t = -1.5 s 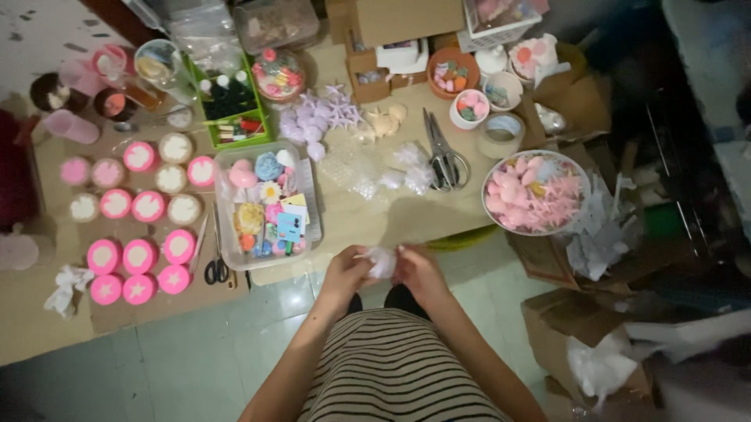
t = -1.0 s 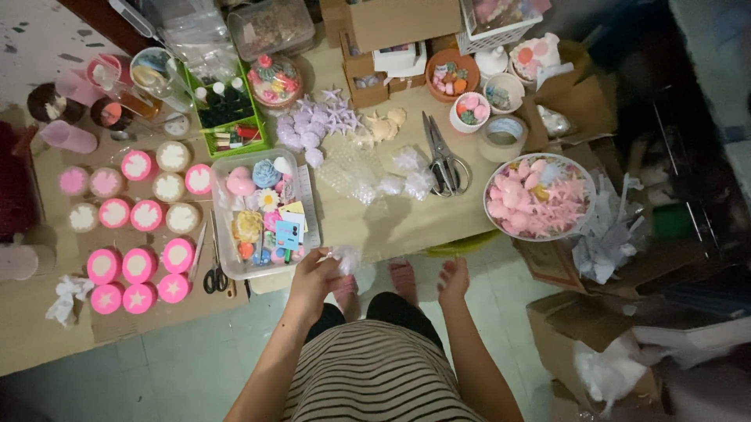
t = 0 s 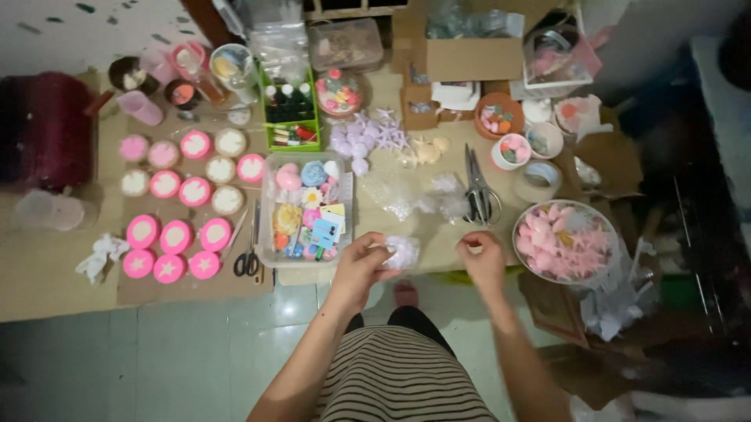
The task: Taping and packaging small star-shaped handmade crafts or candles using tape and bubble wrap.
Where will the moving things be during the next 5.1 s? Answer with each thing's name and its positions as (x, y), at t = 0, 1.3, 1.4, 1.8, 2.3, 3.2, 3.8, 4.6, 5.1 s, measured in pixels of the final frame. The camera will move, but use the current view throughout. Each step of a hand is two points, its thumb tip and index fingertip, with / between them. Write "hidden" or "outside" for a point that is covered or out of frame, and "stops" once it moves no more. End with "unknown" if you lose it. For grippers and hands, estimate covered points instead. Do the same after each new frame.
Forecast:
bubble-wrapped lilac candle: (400, 252) (422, 270) (424, 269) (436, 265) (440, 272) (421, 260) (454, 168) (447, 156) (447, 156)
bubble wrap strip: hidden hidden hidden hidden hidden hidden (395, 191) (402, 194) (408, 181)
clear tape strip: hidden (421, 251) (421, 246) (435, 243) (426, 251) hidden hidden hidden hidden
left hand: (387, 251)/(389, 241) (417, 248)/(421, 250) (421, 251)/(423, 249) (434, 279)/(431, 257) (432, 290)/(426, 254) (419, 269)/(413, 250) (370, 286)/(360, 278) (373, 271)/(367, 264) (376, 263)/(372, 256)
right hand: (460, 249)/(465, 248) (433, 268)/(437, 252) (435, 267)/(440, 250) (450, 241)/(454, 231) (439, 244)/(441, 241) (444, 245)/(427, 246) (463, 162)/(469, 163) (418, 183)/(413, 179) (412, 169)/(414, 166)

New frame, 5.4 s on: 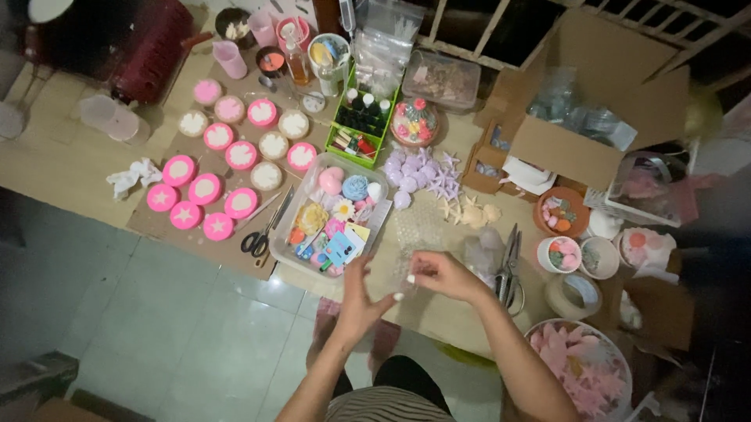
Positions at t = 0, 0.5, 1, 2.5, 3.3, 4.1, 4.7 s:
lilac starfish candle: hidden hidden (445, 190) (405, 293) (431, 368) (411, 337) (435, 340)
bubble wrap strip: (401, 271) (380, 282) (373, 265) (415, 305) (426, 346) (413, 342) (441, 317)
left hand: (387, 285)/(369, 269) (372, 270)/(377, 253) (358, 275)/(366, 221) (400, 331)/(408, 266) (419, 390)/(441, 308) (393, 354)/(428, 301) (416, 347)/(442, 320)
right hand: (416, 274)/(417, 269) (446, 201)/(455, 190) (444, 196)/(447, 185) (428, 305)/(431, 294) (485, 329)/(488, 283) (438, 380)/(423, 368) (441, 376)/(447, 372)

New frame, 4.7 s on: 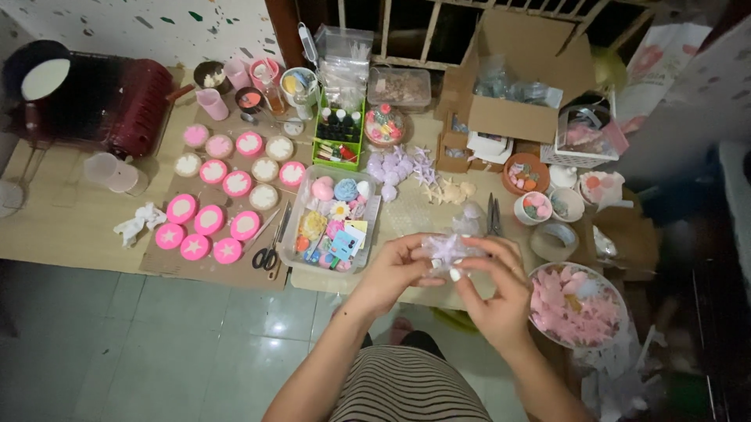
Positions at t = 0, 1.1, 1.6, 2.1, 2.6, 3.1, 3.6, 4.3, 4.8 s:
lilac starfish candle: (446, 251) (455, 261) (411, 244) (405, 250) (412, 254) (424, 262) (462, 295) (464, 296) (465, 287)
bubble wrap strip: (447, 253) (455, 263) (411, 245) (406, 250) (413, 255) (425, 263) (461, 296) (464, 299) (467, 292)
clear tape strip: hidden hidden hidden hidden hidden hidden (485, 290) (474, 280) (470, 283)
left hand: (433, 264)/(448, 240) (441, 254)/(449, 247) (397, 240)/(401, 238) (393, 243)/(396, 242) (400, 247)/(406, 244) (414, 254)/(421, 249) (453, 276)/(461, 274) (459, 278)/(466, 277) (461, 299)/(464, 283)
right hand: (457, 274)/(461, 264) (475, 255)/(475, 246) (472, 311)/(473, 317) (457, 315)/(453, 321) (458, 314)/(454, 319) (455, 304)/(463, 300) (492, 306)/(503, 300) (477, 295)/(490, 284) (480, 290)/(491, 279)

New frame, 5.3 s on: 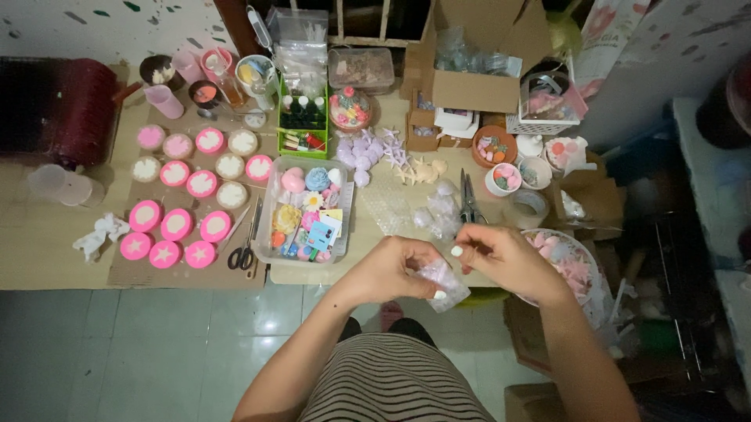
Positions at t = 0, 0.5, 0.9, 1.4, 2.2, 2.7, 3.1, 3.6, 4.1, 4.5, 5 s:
lilac starfish candle: (441, 281) (447, 275) (434, 292) (417, 320) (432, 311) (426, 282) (410, 280) (436, 205) hidden hidden hidden
bubble wrap strip: (444, 285) (451, 277) (438, 294) (419, 320) (434, 311) (427, 282) (411, 279) (436, 204) (432, 202) (432, 202) hidden
bubble wrap strip: (386, 210) (386, 210) (386, 210) (386, 210) (386, 210) (386, 210) (386, 210) (386, 210) (380, 199) (335, 238) (317, 243)
left hand: (432, 295)/(443, 275) (443, 291)/(441, 240) (432, 304)/(450, 255) (411, 335)/(435, 290) (429, 317)/(433, 291) (421, 275)/(420, 262) (403, 265)/(403, 261) (305, 297)/(314, 297) (331, 285)/(337, 285) (342, 251)/(344, 244) (323, 241)/(328, 241)
right hand: (455, 251)/(460, 255) (448, 257)/(453, 261) (441, 280)/(430, 261) (424, 301)/(400, 294) (432, 296)/(420, 293) (438, 272)/(433, 266) (421, 268)/(418, 264) (432, 215)/(434, 206) (384, 220)/(388, 216) (359, 252)/(351, 240) (361, 187)/(369, 182)

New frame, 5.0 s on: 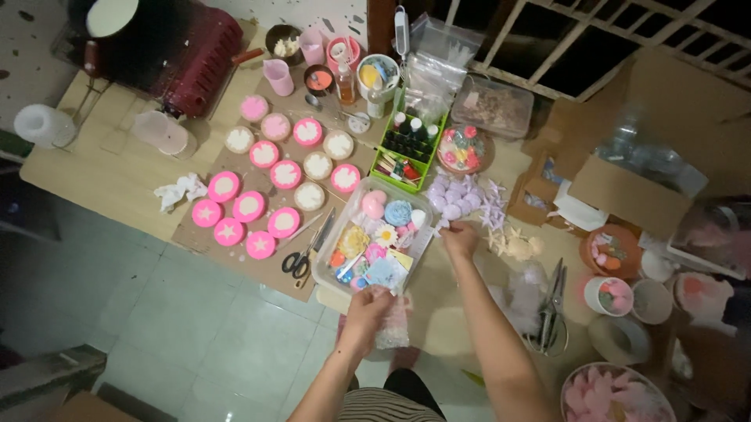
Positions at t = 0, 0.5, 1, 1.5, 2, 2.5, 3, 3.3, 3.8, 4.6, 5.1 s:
bubble wrap strip: (391, 319) (417, 329) (440, 387) (433, 410) outside outside outside outside outside outside (476, 404)
lilac seashell candle: (449, 215) (445, 300) (446, 337) (442, 349) (450, 374) (453, 379) (464, 386) (471, 389) (476, 406) (470, 387) (466, 369)
left hand: (391, 297)/(395, 296) (413, 322)/(432, 283) (428, 365)/(461, 322) (426, 381)/(458, 335) (441, 399)/(467, 358) (448, 397)/(471, 361) (454, 388)/(476, 365) (459, 403)/(484, 374) (464, 420)/(491, 386) (456, 389)/(472, 370) (456, 361)/(457, 351)
right hand: (442, 228)/(452, 225) (464, 306)/(465, 284) (465, 342)/(464, 325) (461, 353)/(462, 338) (479, 346)/(484, 311) (468, 409)/(465, 401) outside outside outside/(494, 416) (487, 383)/(485, 364) (515, 360)/(503, 352)

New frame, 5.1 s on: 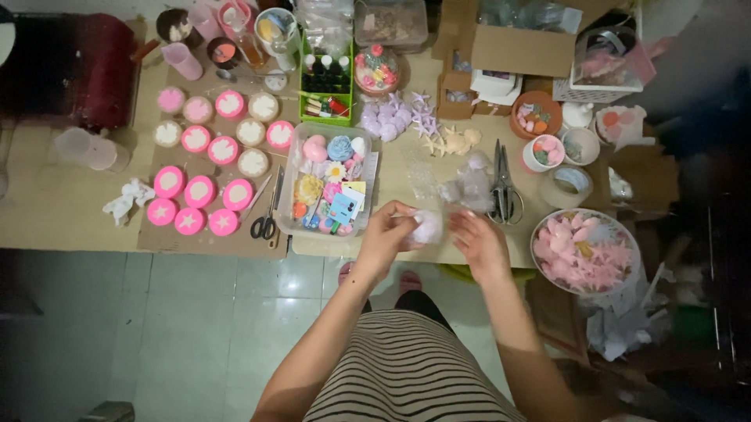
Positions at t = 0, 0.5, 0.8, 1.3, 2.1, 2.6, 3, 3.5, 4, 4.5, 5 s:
bubble wrap strip: (426, 227) (400, 209) (399, 209) (392, 211) (392, 222) (424, 254) (426, 262) (431, 260) (447, 266) (450, 272) (432, 269)
lilac seashell candle: (425, 226) (399, 209) (399, 209) (392, 211) (392, 222) (424, 253) (426, 261) (431, 260) (447, 264) (450, 271) (432, 267)
clear tape strip: hidden hidden hidden hidden hidden (440, 250) (435, 242) (436, 230) (455, 236) (446, 247) hidden
left hand: (414, 222)/(414, 216) (390, 204)/(390, 201) (387, 202)/(387, 199) (382, 204)/(382, 200) (386, 213)/(385, 210) (422, 240)/(424, 235) (430, 243)/(431, 242) (434, 234)/(433, 239) (437, 276)/(441, 256) (440, 285)/(449, 252) (425, 290)/(443, 235)
right hand: (472, 220)/(461, 218) (444, 270)/(429, 278) (435, 280)/(446, 273) (436, 272)/(431, 272) (437, 274)/(441, 267) (451, 267)/(467, 262) (442, 264)/(457, 256) (447, 257)/(456, 248) (467, 246)/(477, 240) (457, 249)/(464, 246) (427, 281)/(427, 256)

